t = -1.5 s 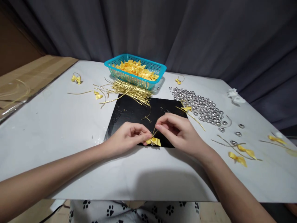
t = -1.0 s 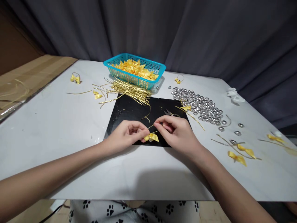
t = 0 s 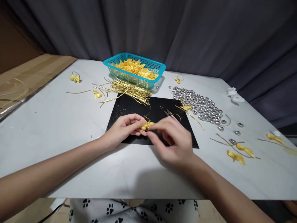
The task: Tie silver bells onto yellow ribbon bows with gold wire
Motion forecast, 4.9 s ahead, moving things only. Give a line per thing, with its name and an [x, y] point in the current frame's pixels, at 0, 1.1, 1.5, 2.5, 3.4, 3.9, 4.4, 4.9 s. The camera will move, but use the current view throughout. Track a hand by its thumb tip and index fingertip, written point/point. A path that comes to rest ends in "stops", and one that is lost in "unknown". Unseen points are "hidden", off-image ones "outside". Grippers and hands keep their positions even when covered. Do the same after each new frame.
yellow ribbon bow with bell: [147, 126] [146, 130] [151, 133] [147, 135] [145, 129] [145, 123] [150, 134] [150, 135]
gold wire strand: [146, 128] [150, 136] [150, 134] [150, 129] [146, 126] [149, 120] [154, 138] [151, 128]
left hand: [149, 122]/[147, 125] [150, 129]/[145, 125] [149, 130]/[143, 125] [145, 133]/[138, 133] [144, 125]/[135, 123] [142, 120]/[132, 119] [146, 131]/[139, 133] [146, 132]/[139, 133]
right hand: [152, 130]/[151, 129] [146, 126]/[148, 128] [150, 122]/[151, 125] [156, 118]/[155, 121] [149, 129]/[149, 129] [156, 117]/[147, 133] [152, 121]/[146, 125] [156, 117]/[153, 122]

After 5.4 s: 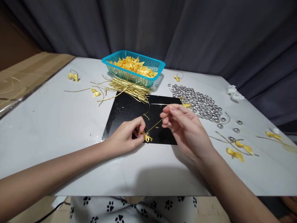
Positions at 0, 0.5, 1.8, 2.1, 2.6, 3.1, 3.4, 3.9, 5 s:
yellow ribbon bow with bell: [147, 138] [148, 139] [153, 132] [150, 125] [151, 124] [152, 124] [151, 126] [145, 121] [152, 126]
gold wire strand: [155, 125] [164, 122] [167, 125] [159, 122] [157, 129] [156, 130] [155, 131] [159, 125] [152, 136]
left hand: [142, 136]/[140, 133] [141, 138]/[141, 136] [151, 133]/[147, 128] [151, 127]/[146, 122] [150, 124]/[148, 126] [149, 124]/[146, 127] [147, 123]/[144, 126] [145, 117]/[144, 124] [149, 124]/[150, 122]
right hand: [168, 107]/[165, 111] [200, 90]/[181, 96] [183, 99]/[183, 107] [149, 126]/[153, 125] [153, 122]/[155, 123] [153, 125]/[156, 125] [153, 127]/[158, 127] [164, 112]/[168, 113] [156, 126]/[164, 131]

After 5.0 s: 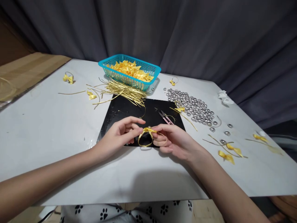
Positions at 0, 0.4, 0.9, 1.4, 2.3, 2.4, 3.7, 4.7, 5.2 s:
yellow ribbon bow with bell: [148, 130] [144, 129] [142, 130] [141, 134] [142, 130] [142, 130] [142, 128] [142, 131] [139, 126]
gold wire strand: [148, 140] [142, 139] [157, 124] [144, 141] [143, 141] [143, 141] [143, 136] [149, 135] [161, 118]
left hand: [144, 128]/[145, 126] [139, 125]/[137, 131] [139, 124]/[136, 131] [143, 128]/[139, 132] [139, 124]/[137, 130] [139, 123]/[137, 128] [139, 123]/[136, 130] [141, 126]/[138, 132] [138, 121]/[135, 129]
right hand: [151, 130]/[159, 135] [155, 120]/[162, 129] [177, 107]/[176, 113] [144, 132]/[146, 134] [145, 129]/[149, 133] [145, 128]/[149, 132] [145, 129]/[150, 131] [147, 129]/[154, 133] [198, 103]/[193, 96]

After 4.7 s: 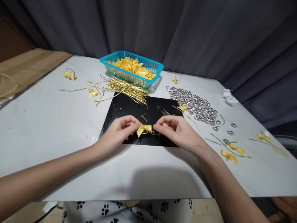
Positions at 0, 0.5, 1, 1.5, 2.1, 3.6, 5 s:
yellow ribbon bow with bell: [144, 129] [141, 124] [142, 124] [135, 116] [142, 123] [144, 122] [143, 126]
gold wire strand: [151, 133] [164, 116] [164, 127] [138, 130] [146, 138] [146, 138] [140, 137]
left hand: [143, 124]/[140, 130] [140, 119]/[137, 127] [140, 119]/[138, 125] [134, 115]/[131, 118] [141, 120]/[139, 126] [143, 126]/[143, 122] [143, 125]/[139, 124]
right hand: [150, 127]/[156, 131] [204, 100]/[199, 93] [199, 97]/[195, 90] [134, 143]/[139, 149] [145, 123]/[146, 130] [144, 128]/[146, 136] [139, 134]/[141, 141]

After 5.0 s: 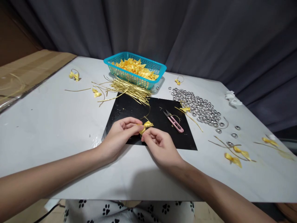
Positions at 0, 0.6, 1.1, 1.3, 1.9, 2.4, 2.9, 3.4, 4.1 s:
yellow ribbon bow with bell: [146, 127] [140, 117] [149, 124] [149, 125] [148, 125] [147, 125] [148, 125] [146, 124] [142, 123]
gold wire strand: [143, 138] [143, 128] [151, 119] [149, 134] [147, 132] [146, 132] stops
left hand: [146, 126]/[142, 124] [138, 116]/[124, 113] [147, 126]/[140, 120] [148, 126]/[146, 123] [148, 127]/[148, 127] [149, 126]/[148, 126] [149, 125]/[149, 129] [144, 121]/[144, 127] [145, 123]/[143, 127]
right hand: [142, 135]/[144, 142] [145, 134]/[144, 135] [143, 132]/[146, 139] [146, 131]/[149, 139] [146, 132]/[150, 140] [146, 135]/[150, 142] [143, 136]/[149, 144] stops

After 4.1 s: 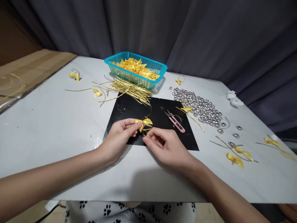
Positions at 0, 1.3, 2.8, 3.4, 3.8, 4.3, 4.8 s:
yellow ribbon bow with bell: [143, 123] [141, 121] [153, 137] [154, 142] [149, 134] [147, 131] [146, 130]
gold wire strand: [145, 131] [145, 132] [153, 132] [155, 136] [152, 133] [148, 137] [149, 137]
left hand: [146, 123]/[144, 128] [145, 119]/[142, 123] [154, 135]/[153, 140] [158, 140]/[156, 144] [152, 132]/[151, 137] [152, 129]/[150, 133] [149, 128]/[149, 132]
right hand: [146, 138]/[149, 145] [151, 137]/[154, 140] [157, 129]/[155, 132] [155, 129]/[155, 133] [157, 132]/[153, 135] [153, 137]/[149, 139] [155, 135]/[149, 135]

